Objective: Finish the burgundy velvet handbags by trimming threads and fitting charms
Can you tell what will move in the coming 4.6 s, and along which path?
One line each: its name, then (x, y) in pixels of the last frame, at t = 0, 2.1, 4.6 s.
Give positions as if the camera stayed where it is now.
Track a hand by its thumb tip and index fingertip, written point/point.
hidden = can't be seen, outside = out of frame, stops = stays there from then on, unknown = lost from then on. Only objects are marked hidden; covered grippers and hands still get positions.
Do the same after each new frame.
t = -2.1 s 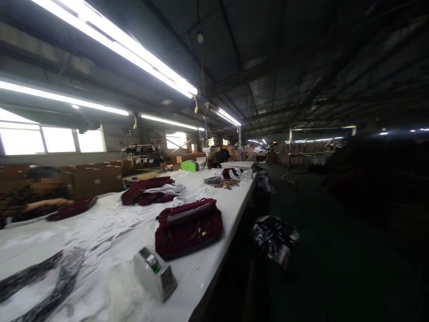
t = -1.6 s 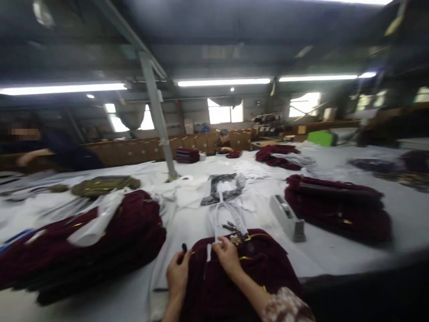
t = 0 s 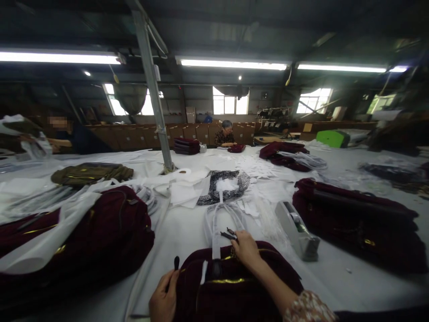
burgundy velvet handbag with white-wrapped handles: (235, 288) hidden (238, 280)
right hand: (233, 243)/(231, 239) (256, 221)/(257, 223) (258, 221)/(259, 225)

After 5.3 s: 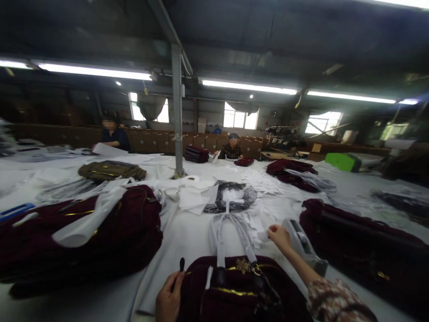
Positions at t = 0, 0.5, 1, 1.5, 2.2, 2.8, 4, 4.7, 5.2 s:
burgundy velvet handbag with white-wrapped handles: (238, 293) (242, 305) (241, 310) (239, 295) (233, 295) (233, 294) (236, 294) (234, 293) (234, 286)
small white wrapping strip: (264, 234) (262, 233) (247, 239) (192, 252) (182, 266) (180, 266) (181, 269) (181, 266) (188, 263)
left hand: (187, 272)/(187, 272) (186, 273)/(188, 274) (186, 273)/(189, 272) (184, 273)/(188, 274) (182, 273)/(187, 274) (179, 272)/(181, 269) (179, 276)/(181, 276) (180, 276)/(183, 275) (185, 271)/(186, 273)
right hand: (273, 232)/(271, 231) (266, 232)/(268, 231) (247, 241)/(248, 241) (190, 249)/(196, 250) (183, 261)/(185, 269) (185, 267)/(181, 262) (184, 271)/(180, 276) (183, 270)/(181, 272) (188, 265)/(187, 270)

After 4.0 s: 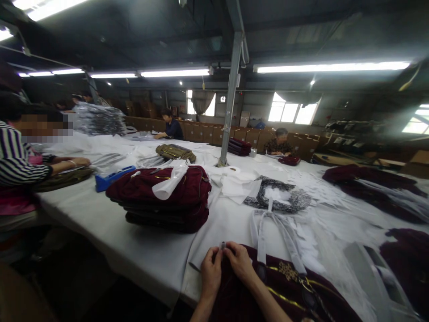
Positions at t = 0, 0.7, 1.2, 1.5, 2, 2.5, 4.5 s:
small white wrapping strip: (223, 245) (224, 243) (229, 243) (229, 243) (233, 243) (233, 248) hidden
left hand: (221, 250)/(222, 251) (223, 251)/(225, 252) (227, 249)/(227, 250) (227, 249)/(227, 252) (229, 249)/(229, 250) (230, 257)/(235, 260) unknown
right hand: (226, 248)/(222, 251) (226, 247)/(223, 248) (230, 245)/(228, 248) (230, 246)/(230, 249) (234, 247)/(233, 251) (234, 248)/(233, 254) outside

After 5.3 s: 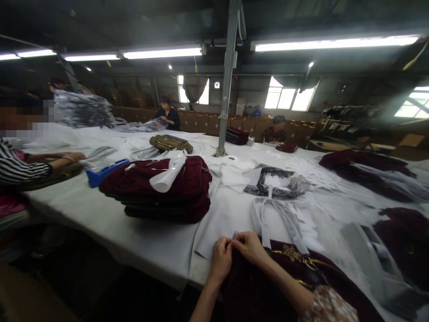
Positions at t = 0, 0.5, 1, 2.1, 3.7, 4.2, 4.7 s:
burgundy velvet handbag with white-wrapped handles: (285, 284) (282, 283) (283, 281) (276, 276) (293, 291) (295, 290) (288, 263)
left hand: (231, 243)/(234, 246) (231, 244)/(234, 246) (229, 241)/(230, 239) (232, 238)/(231, 244) (231, 241)/(224, 237) unknown
right hand: (234, 242)/(235, 248) (234, 242)/(237, 247) (237, 241)/(238, 248) (248, 229)/(243, 227) (238, 241)/(234, 238) (239, 239)/(235, 240) (285, 214)/(283, 212)

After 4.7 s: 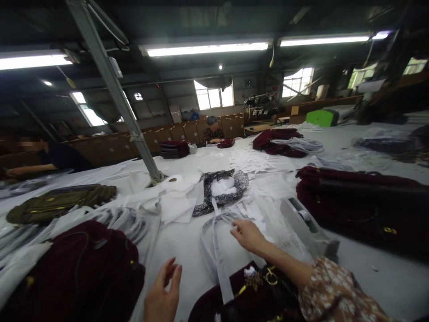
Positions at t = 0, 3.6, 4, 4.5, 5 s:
gold snowflake charm with ring and braided cord: (256, 278) (256, 278) (256, 278) (256, 278) (226, 262)
thin clear plastic tag fastener: hidden outside outside (288, 292) (263, 272)
left hand: (177, 278)/(171, 271) outside outside (271, 318)/(259, 294) (248, 292)/(246, 288)

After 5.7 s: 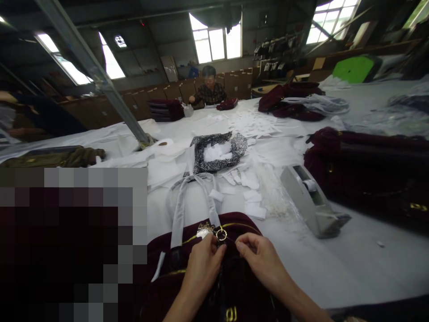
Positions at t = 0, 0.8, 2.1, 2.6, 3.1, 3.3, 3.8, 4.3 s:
gold snowflake charm with ring and braided cord: (209, 232) (210, 232) (211, 228) (215, 231) (220, 232) (220, 233) (219, 237) (217, 262)
thin clear plastic tag fastener: (233, 241) (229, 242) (222, 231) (222, 233) (225, 234) (222, 235) (222, 237) (223, 242)
left hand: (224, 244)/(221, 247) (224, 241)/(223, 241) (220, 233)/(221, 241) (214, 227)/(213, 229) (214, 233)/(220, 224) (214, 235)/(221, 228) (216, 237)/(215, 241) (222, 248)/(220, 247)
right hand: (239, 243)/(236, 249) (238, 244)/(237, 253) (228, 238)/(222, 234) (226, 237)/(223, 241) (229, 236)/(226, 243) (229, 236)/(223, 241) (228, 236)/(224, 240) (228, 239)/(225, 243)

